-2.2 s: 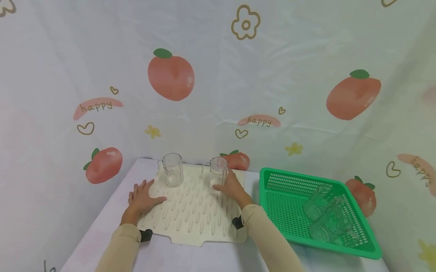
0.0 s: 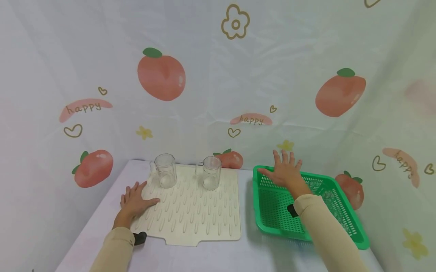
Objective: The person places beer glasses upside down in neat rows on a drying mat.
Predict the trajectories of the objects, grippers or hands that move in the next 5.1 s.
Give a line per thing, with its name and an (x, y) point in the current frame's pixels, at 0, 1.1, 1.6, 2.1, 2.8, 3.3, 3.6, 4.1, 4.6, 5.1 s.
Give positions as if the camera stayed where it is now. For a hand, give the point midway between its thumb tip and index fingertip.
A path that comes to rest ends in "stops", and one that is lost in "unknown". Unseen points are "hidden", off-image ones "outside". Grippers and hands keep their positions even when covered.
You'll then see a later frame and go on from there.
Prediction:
clear glass beer mug: (308, 198) (308, 198) (308, 198) (308, 197) (307, 196) (301, 184) (296, 178) (284, 171) (268, 169) (248, 172)
right hand: (266, 161) (300, 180) (310, 185) (310, 189) (309, 187) (303, 177) (298, 171) (289, 165) (276, 164) (257, 168)

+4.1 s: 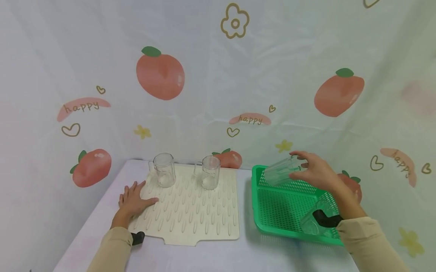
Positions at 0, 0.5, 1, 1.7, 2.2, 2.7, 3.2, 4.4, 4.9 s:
clear glass beer mug: (283, 171) (267, 169) (247, 171) (218, 178) (200, 188) (187, 195) (175, 197) (163, 199) (161, 199)
left hand: (148, 192) (147, 190) (145, 190) (145, 190) (145, 190) (145, 190) (145, 190) (136, 181) (146, 180)
right hand: (288, 165) (275, 164) (256, 168) (232, 175) (213, 186) (200, 194) (188, 196) (176, 197) (174, 198)

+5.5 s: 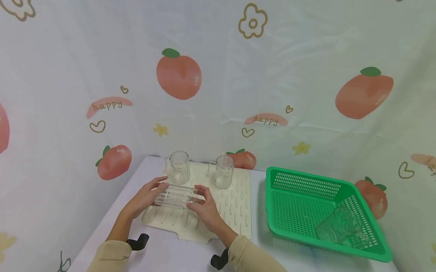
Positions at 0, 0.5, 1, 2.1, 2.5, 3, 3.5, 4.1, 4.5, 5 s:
left hand: (165, 182) (166, 184) (172, 187) (150, 182) (150, 187) (152, 189) stops
right hand: (188, 196) (181, 202) (178, 207) (179, 202) (178, 196) (170, 196) (168, 197) (170, 198) (170, 199) (170, 193)

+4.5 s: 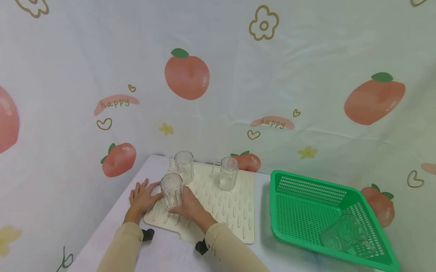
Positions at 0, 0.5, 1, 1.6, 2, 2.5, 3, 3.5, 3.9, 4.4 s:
right hand: (173, 199) (174, 192) (177, 186) (192, 178) (207, 174) (222, 172) (246, 174) (270, 175) (290, 178) (310, 187)

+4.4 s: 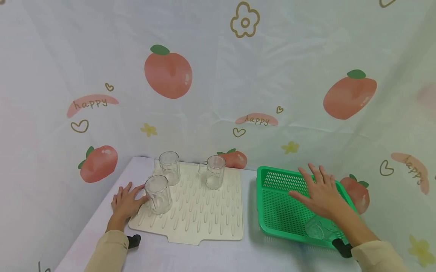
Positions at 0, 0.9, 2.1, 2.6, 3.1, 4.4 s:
clear glass beer mug: (322, 225) (322, 225) (320, 224) (317, 222) (313, 213) (286, 188)
right hand: (294, 182) (316, 202) (316, 211) (312, 209) (314, 199) (300, 182)

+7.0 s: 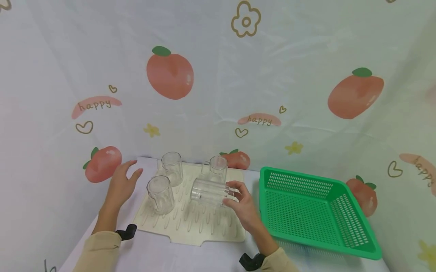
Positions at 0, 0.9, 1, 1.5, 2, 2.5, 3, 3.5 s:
left hand: (135, 166) (197, 185) (198, 187) (198, 189) (201, 188) (203, 195) (186, 174) (140, 168)
right hand: (223, 193) (222, 195) (222, 195) (221, 196) (212, 201) (206, 205) (208, 203) (211, 199)

